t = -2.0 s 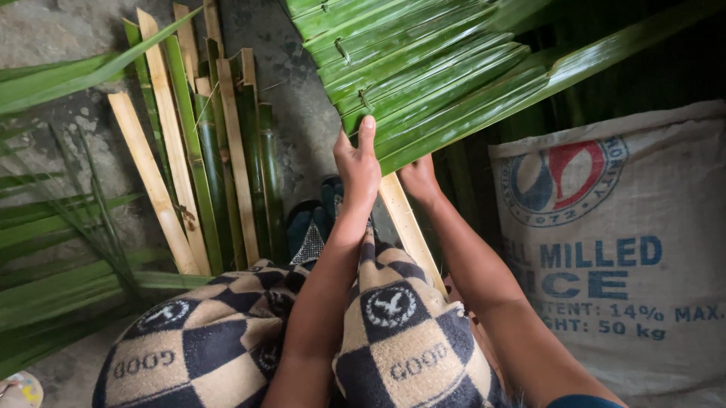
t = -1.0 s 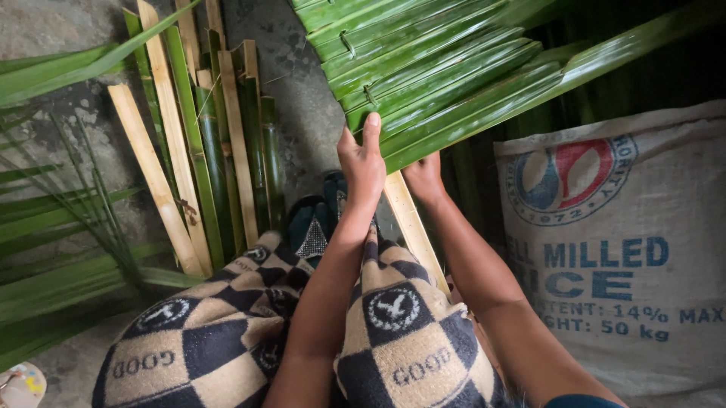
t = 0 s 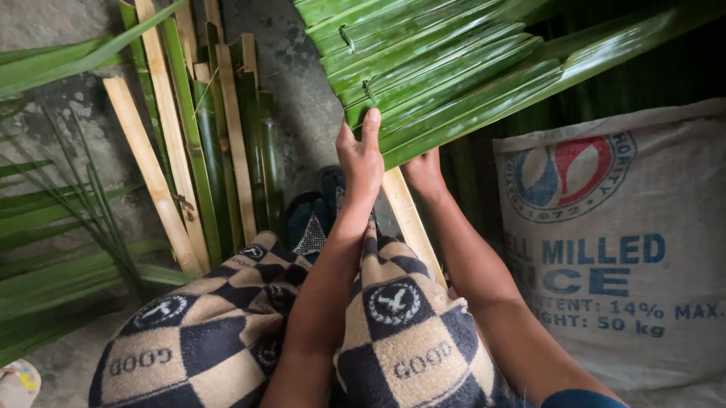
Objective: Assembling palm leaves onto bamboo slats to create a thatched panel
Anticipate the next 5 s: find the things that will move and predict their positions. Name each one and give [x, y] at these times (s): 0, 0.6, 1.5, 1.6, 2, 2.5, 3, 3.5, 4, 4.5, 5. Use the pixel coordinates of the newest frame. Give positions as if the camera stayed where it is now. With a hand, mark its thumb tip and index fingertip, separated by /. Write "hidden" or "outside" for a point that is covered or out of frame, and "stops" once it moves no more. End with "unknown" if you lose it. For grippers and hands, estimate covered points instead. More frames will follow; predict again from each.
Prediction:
stitched palm leaf panel on a bamboo slat: [420, 54] [416, 52] [376, 17] [377, 12] [382, 13] [378, 16] outside outside outside outside outside
thin green stitching strip: hidden hidden [335, 114] [307, 148] [209, 251] [183, 318] outside [250, 81] [315, 16] outside [486, 67]
left hand: [378, 112]/[375, 107] [375, 112]/[373, 107] [356, 113]/[357, 113] [357, 113]/[356, 121] [359, 115]/[356, 113] [359, 117]/[358, 114] [352, 109]/[356, 109] [355, 102]/[359, 101] [352, 99]/[356, 100] [352, 83]/[355, 88] [337, 100]/[344, 96]
right hand: [399, 157]/[391, 146] [402, 162]/[398, 152] [370, 72]/[349, 76] [355, 19]/[331, 30] unknown

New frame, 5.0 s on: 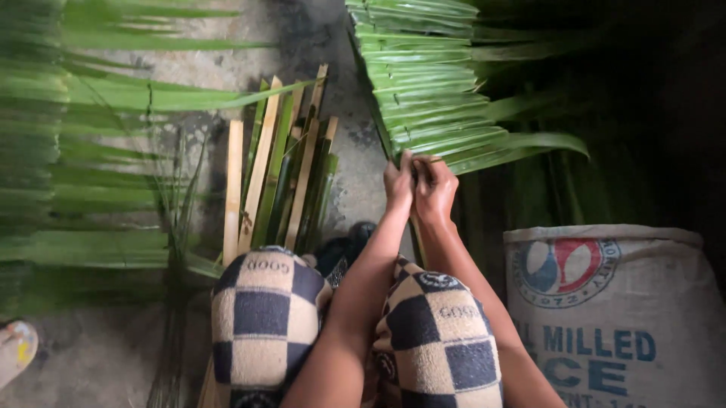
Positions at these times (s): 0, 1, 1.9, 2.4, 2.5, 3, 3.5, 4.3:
stitched palm leaf panel on a bamboo slat: [425, 70] [425, 95] [424, 99] [416, 101] [413, 100] [413, 94] [423, 101] [422, 110]
thin green stitching strip: [516, 141] [489, 112] [457, 119] [474, 108] [442, 97] [426, 119] [394, 120] [445, 125]
left hand: [409, 155]/[410, 157] [409, 185]/[408, 191] [409, 183]/[409, 190] [408, 182]/[407, 190] [409, 180]/[407, 187] stops
right hand: [417, 163]/[413, 162] [414, 202]/[410, 207] [415, 205]/[408, 208] [451, 191]/[488, 164] [474, 179]/[519, 161] [429, 192]/[415, 161] [412, 190]/[406, 192] [445, 170]/[474, 137]

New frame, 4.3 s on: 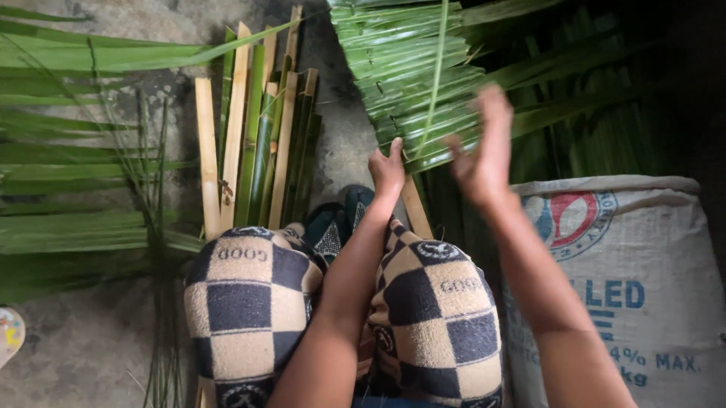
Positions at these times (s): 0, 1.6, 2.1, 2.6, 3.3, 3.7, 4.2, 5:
stitched palm leaf panel on a bamboo slat: [411, 66] [431, 80] [430, 80] [431, 82] stops
thin green stitching strip: [437, 82] [465, 99] [493, 97] [519, 96] [465, 201] [460, 197] [456, 200] [449, 194]
right hand: [438, 135]/[471, 96] [538, 28]/[542, 35] unknown

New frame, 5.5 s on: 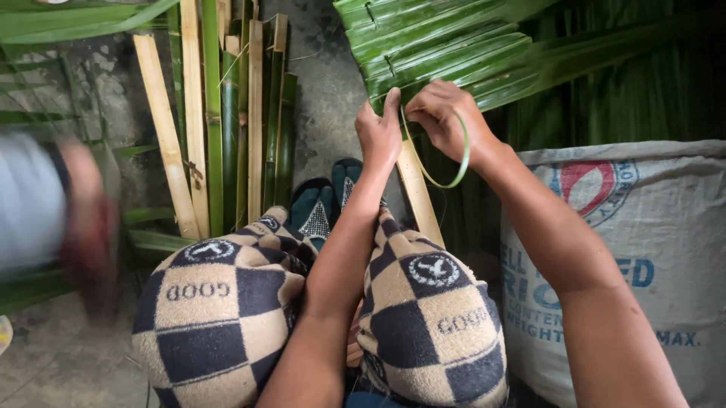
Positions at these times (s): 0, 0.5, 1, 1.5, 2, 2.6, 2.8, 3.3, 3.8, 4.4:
stitched palm leaf panel on a bamboo slat: [433, 36] [433, 38] [459, 45] [457, 37] [455, 42] [452, 43] [452, 43] [448, 41] [438, 46] [440, 36]
thin green stitching strip: [456, 184] [457, 175] [408, 120] [405, 105] [406, 106] [408, 105] [410, 106] [407, 108] [400, 111] [406, 119]
left hand: [397, 88]/[395, 101] [395, 93]/[394, 101] [406, 83]/[400, 87] [403, 82]/[403, 85] [404, 85]/[403, 87] [402, 86]/[400, 88] [404, 85]/[401, 86] [399, 85]/[398, 86] [388, 91]/[388, 98] [401, 104]/[382, 105]
right hand: [406, 111]/[410, 114] [419, 114]/[422, 114] [415, 133]/[410, 120] [429, 209]/[429, 210] [410, 128]/[406, 125] [401, 167]/[405, 164] [419, 138]/[412, 129] [416, 132]/[409, 133] [402, 135]/[402, 131] [409, 134]/[408, 138]

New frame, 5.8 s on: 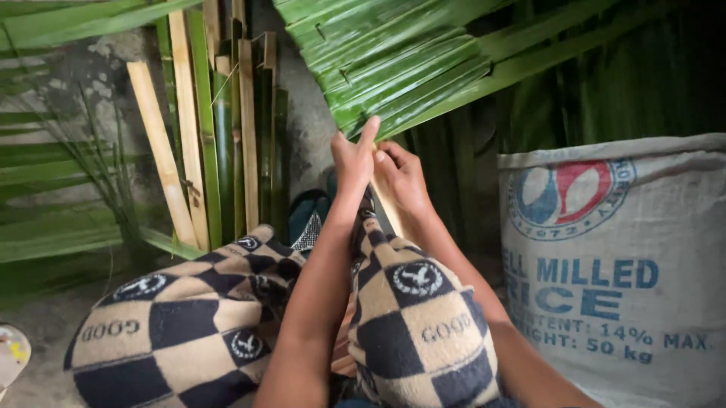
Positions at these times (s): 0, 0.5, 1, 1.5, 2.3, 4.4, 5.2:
stitched palm leaf panel on a bamboo slat: [391, 48] [399, 52] [398, 45] [386, 48] [383, 45] [350, 9] [375, 47]
left hand: [374, 124]/[363, 125] [388, 124]/[378, 133] [387, 132]/[378, 138] [380, 151]/[375, 151] [373, 156]/[369, 153] [370, 149]/[367, 150] [372, 166]/[370, 167]
right hand: [376, 158]/[372, 161] [383, 159]/[380, 163] [385, 163]/[382, 167] [386, 179]/[384, 178] [456, 322]/[446, 326] unknown

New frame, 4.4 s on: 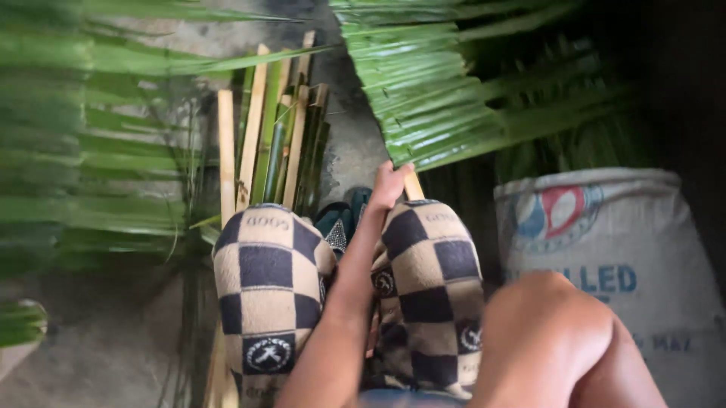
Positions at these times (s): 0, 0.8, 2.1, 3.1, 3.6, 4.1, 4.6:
stitched palm leaf panel on a bamboo slat: [417, 70] [432, 92] [442, 39] [447, 85] [450, 88] [445, 94] [444, 98]
left hand: [412, 166]/[407, 169] [414, 174]/[411, 176] [434, 143]/[426, 147] [430, 201]/[425, 202] [431, 198]/[422, 202] [434, 192]/[429, 196] [437, 194]/[427, 197]

